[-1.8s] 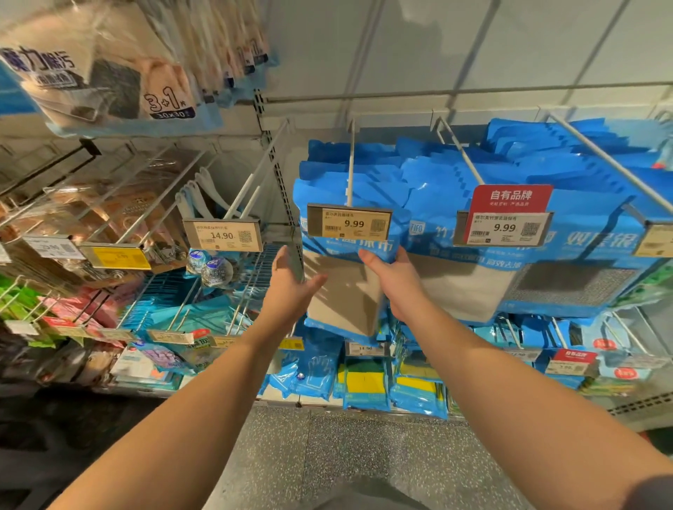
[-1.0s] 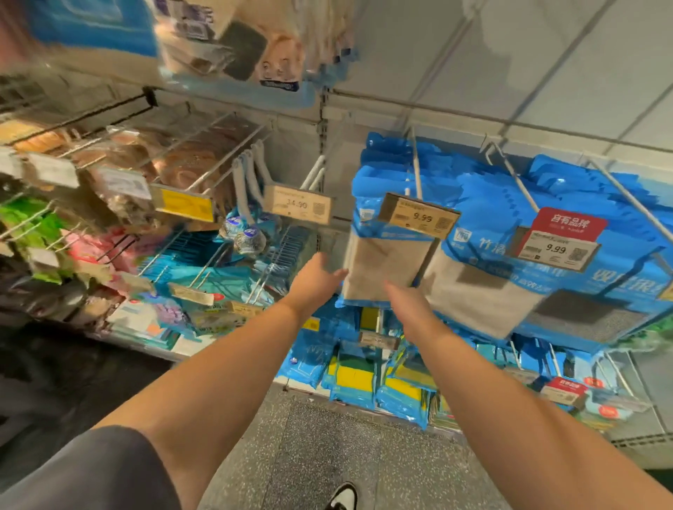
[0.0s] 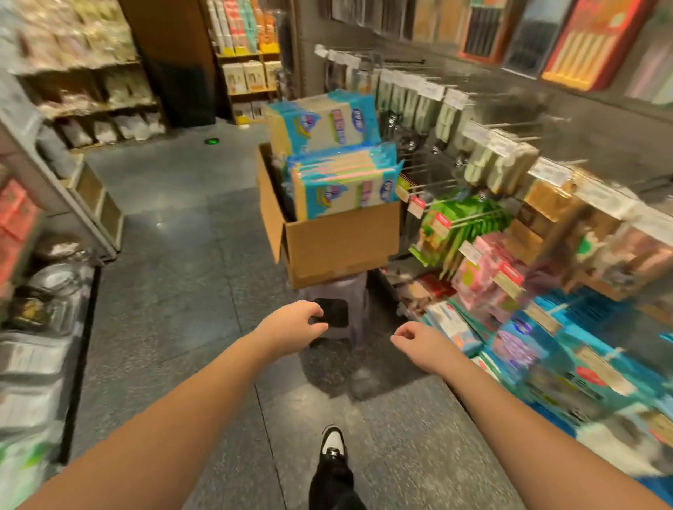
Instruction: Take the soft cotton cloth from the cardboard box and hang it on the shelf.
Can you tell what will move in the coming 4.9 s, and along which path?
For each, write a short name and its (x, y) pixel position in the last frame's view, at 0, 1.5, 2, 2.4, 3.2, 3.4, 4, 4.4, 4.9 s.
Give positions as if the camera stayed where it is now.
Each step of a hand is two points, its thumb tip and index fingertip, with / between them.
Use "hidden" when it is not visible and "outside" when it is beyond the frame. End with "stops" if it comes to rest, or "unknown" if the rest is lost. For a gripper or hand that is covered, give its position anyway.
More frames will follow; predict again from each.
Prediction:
teal soft cotton cloth pack: (326, 126) (322, 125) (324, 130) (314, 79) (434, 245) (473, 323) outside outside outside
teal soft cotton cloth pack: hidden (316, 111) (321, 121) (306, 69) (416, 221) (460, 287) outside outside outside
teal soft cotton cloth pack: hidden (313, 107) (318, 116) (302, 66) (412, 216) (455, 276) (671, 401) outside outside
left hand: (326, 322)/(322, 314) (316, 113)/(308, 107) (320, 123)/(320, 114) (302, 75)/(303, 71) (412, 199)/(420, 226) (490, 248)/(493, 278) outside outside outside
right hand: (391, 336)/(392, 339) (317, 122)/(329, 132) (321, 133)/(331, 134) (310, 89)/(321, 89) (470, 256)/(486, 287) (524, 362)/(531, 374) outside outside outside

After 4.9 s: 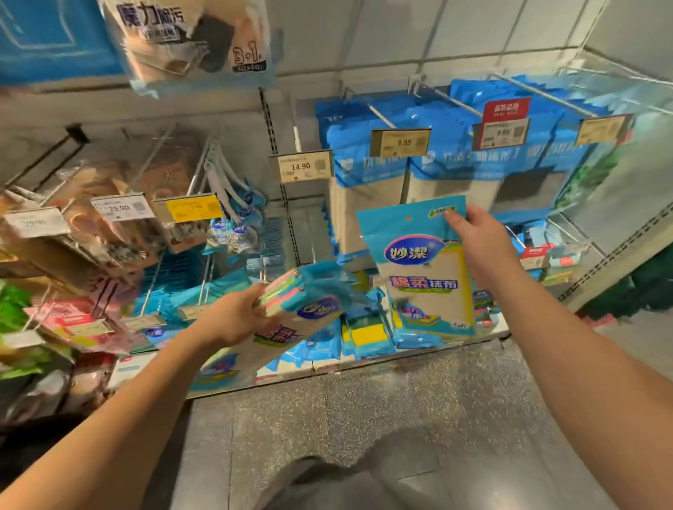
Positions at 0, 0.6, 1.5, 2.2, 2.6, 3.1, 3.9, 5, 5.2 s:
teal soft cotton cloth pack: (421, 273) (330, 224) (309, 212) (302, 211) stops
teal soft cotton cloth pack: (279, 331) (280, 264) (292, 220) (288, 221) (298, 249) (311, 314) (351, 252) (311, 227) (309, 225)
teal soft cotton cloth pack: (271, 313) (267, 243) (280, 196) (279, 197) (275, 228) (263, 327) (261, 308) (294, 225) (291, 223)
hinged 14.90 price tag: (304, 166) (304, 166) (299, 142) (299, 142) (302, 164) (302, 164) (302, 164) (299, 145) (299, 143)
left hand: (278, 318)/(271, 304) (295, 261)/(301, 240) (290, 224)/(285, 205) (283, 223)/(277, 209) (289, 251)/(297, 223) (293, 297)/(287, 282) (261, 303)/(252, 295) (295, 218)/(289, 209) (294, 215)/(291, 208)
right hand: (446, 207)/(439, 215) (355, 190)/(348, 188) (334, 159)/(334, 164) unknown

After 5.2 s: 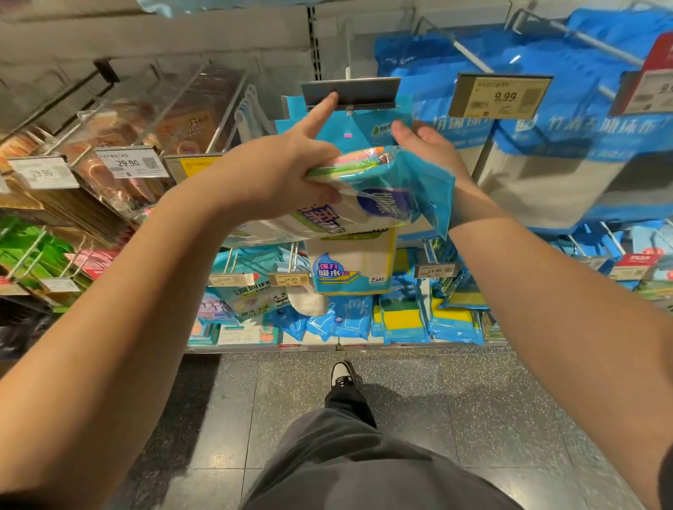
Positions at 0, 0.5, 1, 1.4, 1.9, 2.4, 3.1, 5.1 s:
teal soft cotton cloth pack: (351, 210) (352, 207) (351, 203) (346, 180) (348, 171) (348, 171) hidden hidden
teal soft cotton cloth pack: (328, 205) (323, 197) (315, 196) (302, 189) (333, 210) (369, 201) (356, 208) (346, 185)
hinged 14.90 price tag: (350, 91) (349, 86) (350, 87) (350, 89) (350, 87) (324, 89) (349, 88) (349, 89)
left hand: (333, 193)/(330, 184) (329, 188)/(323, 183) (324, 191)/(320, 183) (322, 189)/(327, 175) (335, 193)/(335, 189) (362, 203)/(378, 169) (352, 170)/(339, 111) (345, 183)/(339, 132)
right hand: (390, 112)/(392, 125) (391, 114)/(389, 127) (399, 115)/(392, 128) (385, 101)/(385, 114) (431, 167)/(431, 156) (469, 144)/(466, 141) (379, 126)/(379, 125) (382, 103)/(380, 109)

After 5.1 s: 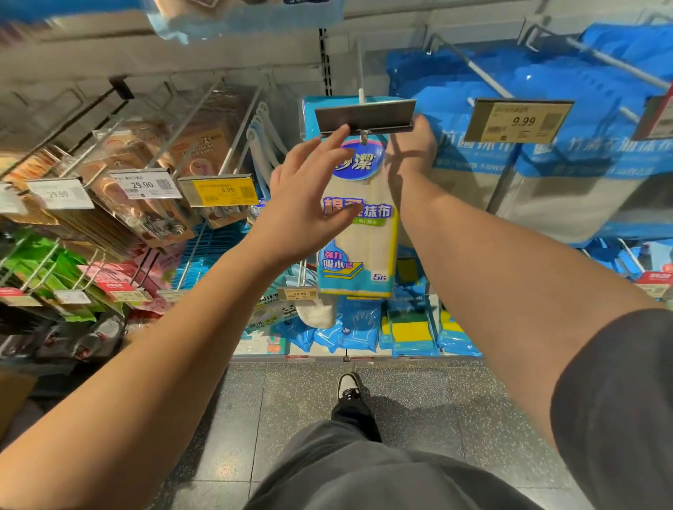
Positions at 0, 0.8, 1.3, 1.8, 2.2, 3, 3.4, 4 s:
hinged 14.90 price tag: (365, 117) (367, 149) stops
left hand: (359, 208)/(352, 156) (140, 407)/(140, 385) outside outside outside outside outside outside
right hand: (395, 122)/(393, 129) (218, 372)/(231, 350) outside outside outside outside outside outside

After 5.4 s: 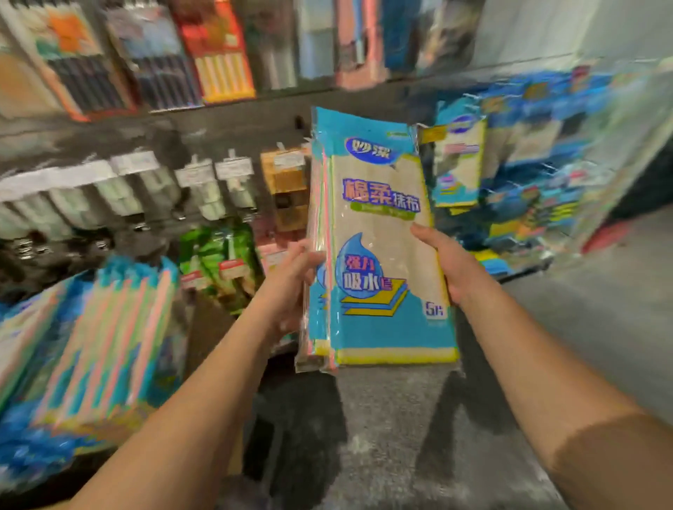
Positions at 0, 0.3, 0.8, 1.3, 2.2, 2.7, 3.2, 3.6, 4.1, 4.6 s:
teal soft cotton cloth pack: (389, 240) (508, 248) (568, 196) (563, 182) (550, 154) (506, 133) (496, 133) (480, 134) (478, 140) (465, 139)
teal soft cotton cloth pack: (326, 247) (448, 249) (509, 201) (517, 189) (495, 197) (496, 158) (489, 148) (491, 140) (487, 142) (484, 140)
teal soft cotton cloth pack: (314, 247) (441, 243) (506, 194) (513, 187) (484, 189) (486, 141) (479, 132) (481, 122) stops
left hand: (328, 262)/(331, 252) (453, 213)/(460, 231) (533, 171)/(538, 183) (541, 165)/(523, 175) (501, 190)/(491, 182) (507, 149)/(499, 141) (496, 140)/(491, 131) (498, 131)/(493, 124) (496, 130)/(492, 112) (495, 131)/(493, 120)
right hand: (408, 230)/(394, 232) (528, 240)/(508, 243) (583, 198)/(566, 204) (586, 128)/(573, 138) (555, 117)/(545, 123) (515, 116)/(515, 115) (504, 118)/(498, 119) (495, 111)/(484, 116) (489, 110)/(482, 118) (477, 109)/(472, 115)

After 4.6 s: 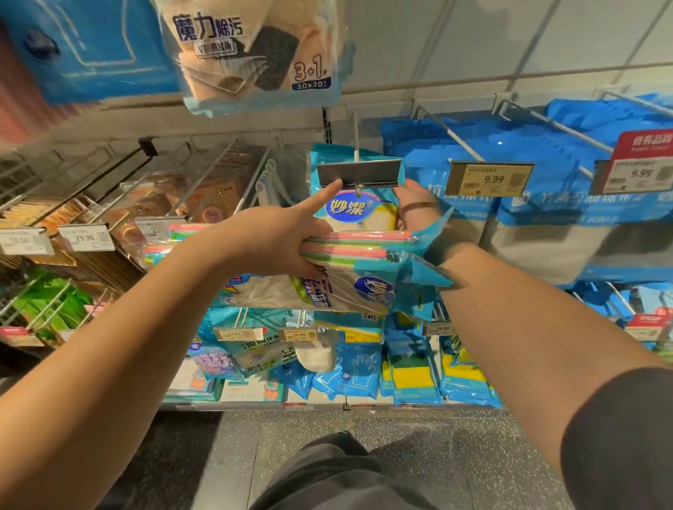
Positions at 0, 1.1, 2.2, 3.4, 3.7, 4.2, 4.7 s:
teal soft cotton cloth pack: (355, 237) (346, 217) (346, 217) hidden hidden hidden hidden
teal soft cotton cloth pack: (310, 282) (337, 374) (373, 291) (354, 252) (357, 245) (356, 226) (356, 226)
teal soft cotton cloth pack: (303, 240) (270, 382) (326, 292) (307, 260) (312, 263) (359, 271) (415, 296)
hinged 14.90 price tag: (360, 174) (361, 199) (361, 199) (359, 174) stops
left hand: (325, 275)/(340, 243) (326, 348)/(314, 337) (346, 282)/(344, 270) (324, 257)/(338, 237) (327, 258)/(342, 221) (338, 263)/(337, 258) (349, 251)/(338, 188)
right hand: (388, 184)/(383, 190) (428, 270)/(421, 264) (414, 222)/(407, 219) (388, 180)/(385, 185) (390, 177)/(388, 181) (453, 288)/(442, 254) (456, 229)/(454, 229)

